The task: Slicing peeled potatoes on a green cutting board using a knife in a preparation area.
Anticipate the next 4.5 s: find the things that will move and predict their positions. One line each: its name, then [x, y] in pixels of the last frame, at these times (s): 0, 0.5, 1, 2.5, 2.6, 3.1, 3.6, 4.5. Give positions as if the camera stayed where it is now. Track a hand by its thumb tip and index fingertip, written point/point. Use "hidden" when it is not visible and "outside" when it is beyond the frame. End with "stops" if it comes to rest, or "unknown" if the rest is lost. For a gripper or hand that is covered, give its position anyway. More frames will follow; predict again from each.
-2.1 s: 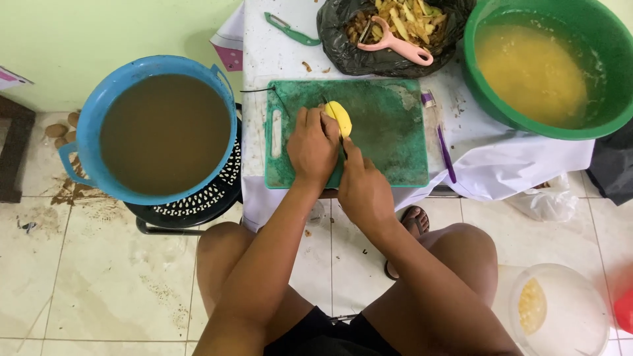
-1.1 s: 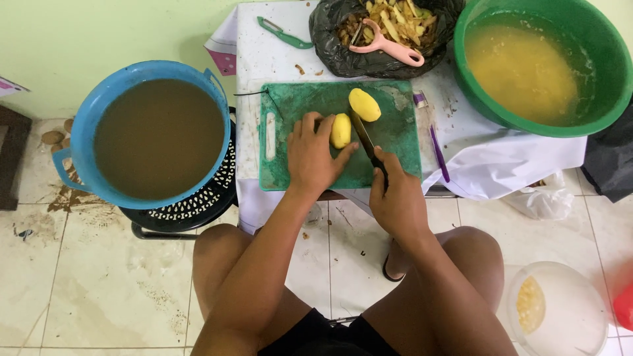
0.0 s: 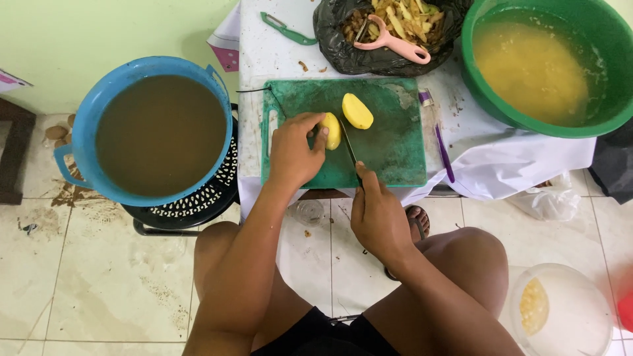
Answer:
black-handled knife: [354, 161] [342, 151] [341, 150] [339, 145] [338, 143] [351, 179] [382, 162] [343, 158]
peeled potato half: [357, 111] [357, 111] [357, 111] [357, 111] [357, 111] [357, 111] [384, 99] [384, 99]
thick potato wedge: hidden hidden hidden hidden hidden [342, 137] [374, 121] [374, 124]
left hand: [323, 129]/[326, 116] [323, 125]/[321, 122] [325, 126]/[323, 126] [331, 130]/[328, 120] [333, 141]/[326, 120] [333, 141]/[326, 113] [330, 133]/[332, 117] [328, 128]/[330, 128]
right hand: [362, 191]/[356, 167] [351, 184]/[347, 159] [349, 184]/[346, 156] [348, 182]/[343, 145] [347, 180]/[342, 144] [363, 213]/[359, 186] [388, 190]/[386, 166] [350, 197]/[347, 165]

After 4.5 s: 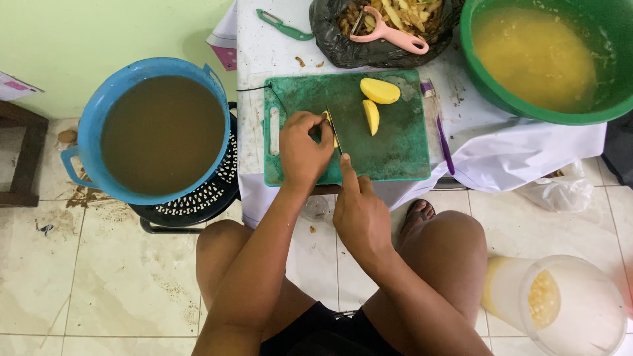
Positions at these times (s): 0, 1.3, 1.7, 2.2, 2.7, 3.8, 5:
black-handled knife: [340, 152] [338, 146] [338, 144] [350, 173] [370, 160] [339, 155] [338, 153]
right hand: [348, 191]/[345, 159] [343, 185]/[341, 149] [344, 185]/[341, 148] [360, 206]/[357, 178] [377, 193]/[374, 164] [348, 196]/[342, 163] [348, 197]/[343, 159]

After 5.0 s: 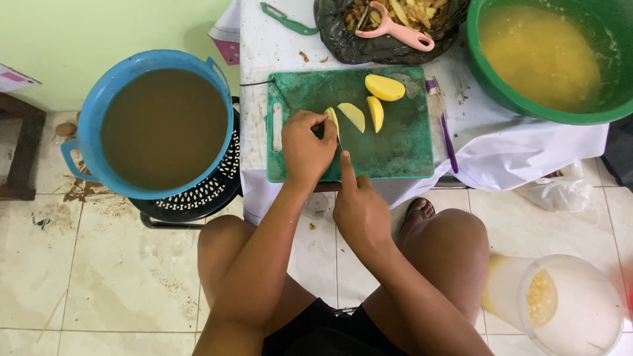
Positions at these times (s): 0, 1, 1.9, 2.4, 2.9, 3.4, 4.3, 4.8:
black-handled knife: [341, 150] [367, 156] [340, 152] [339, 148] [337, 146] [359, 162] [340, 154] [336, 154]
right hand: [351, 195]/[347, 157] [373, 187]/[372, 157] [347, 195]/[343, 159] [347, 190]/[343, 154] [343, 186]/[342, 147] [365, 196]/[364, 165] [346, 194]/[345, 160] [340, 203]/[341, 161]

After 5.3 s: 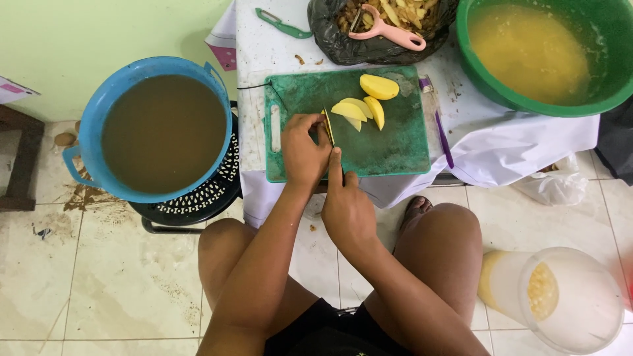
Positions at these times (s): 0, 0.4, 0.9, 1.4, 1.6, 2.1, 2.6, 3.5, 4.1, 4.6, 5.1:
black-handled knife: [333, 147] [333, 139] [339, 160] [365, 158] [366, 157] [372, 158] [404, 157] [416, 158] [424, 155] [422, 154] [358, 159]
peeled potato piece: [326, 127] [325, 125] [324, 125] [328, 126] [328, 126] [338, 115] [353, 119] [354, 119] hidden hidden [333, 122]
thick potato wedge: [376, 112] [376, 112] [376, 112] [376, 112] [376, 112] [376, 112] [376, 112] [376, 112] [383, 111] [377, 104] [310, 122]
left hand: [321, 124]/[323, 119] [319, 125]/[322, 120] [318, 124]/[322, 119] [320, 123]/[324, 118] [319, 126]/[322, 115] [337, 126]/[344, 111] [349, 119]/[349, 112] [358, 124]/[352, 104] [378, 122]/[377, 110] [365, 110]/[369, 99] [297, 115]/[308, 109]
right hand: [340, 195]/[339, 153] [338, 187]/[337, 142] [350, 208]/[345, 164] [379, 191]/[369, 161] [377, 189]/[371, 158] [383, 188]/[376, 158] [415, 186]/[410, 155] [426, 182]/[424, 151] [433, 178]/[432, 148] [431, 179]/[430, 151] [373, 183]/[364, 158]

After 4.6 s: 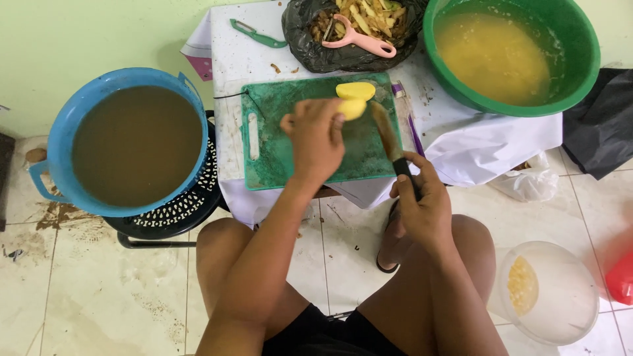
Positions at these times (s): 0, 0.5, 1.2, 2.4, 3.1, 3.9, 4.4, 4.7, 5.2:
black-handled knife: [396, 156] [335, 163] [334, 173] [316, 166] [316, 167] [319, 174] [318, 173] [322, 178] [316, 164]
thick potato wedge: [351, 109] [287, 129] [291, 131] [307, 154] stops
left hand: [340, 116]/[343, 104] [273, 122]/[284, 116] [280, 123]/[277, 126] [301, 148]/[298, 150] stops
right hand: [405, 180]/[403, 152] [350, 186]/[340, 162] [344, 195]/[340, 167] [327, 204]/[317, 170] [326, 209]/[317, 171] [330, 217]/[322, 178] [331, 216]/[321, 177] [335, 217]/[326, 179] [330, 204]/[320, 167]

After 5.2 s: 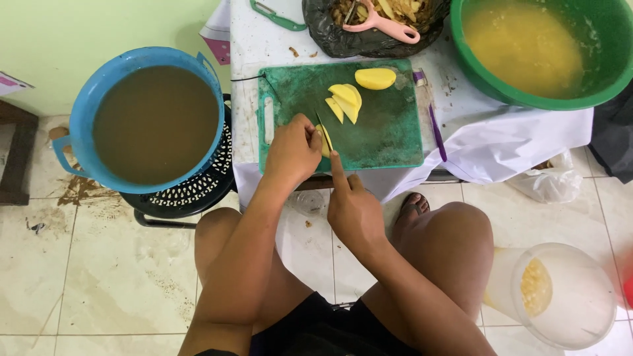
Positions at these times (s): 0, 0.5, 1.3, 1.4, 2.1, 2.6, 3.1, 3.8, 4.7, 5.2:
black-handled knife: [331, 151] [347, 156] [331, 160] [331, 160] [331, 157] [328, 152] [335, 167] [357, 147] [368, 143] [332, 157]
thin potato slice: hidden [342, 141] hidden hidden hidden hidden [329, 147] [344, 130] [367, 107] [364, 105]
left hand: [316, 133]/[314, 137] [315, 133]/[314, 137] [315, 134]/[312, 138] [316, 134]/[313, 138] [315, 134]/[313, 139] [316, 134]/[313, 137] [315, 133]/[312, 140] [330, 131]/[328, 128] [323, 107]/[325, 90] [316, 138]/[319, 135]
right hand: [343, 193]/[335, 153] [353, 196]/[347, 160] [342, 202]/[334, 162] [341, 202]/[334, 162] [340, 201]/[333, 161] [336, 198]/[330, 156] [345, 210]/[339, 168] [366, 175]/[352, 147] [374, 175]/[369, 143] [343, 197]/[335, 161]

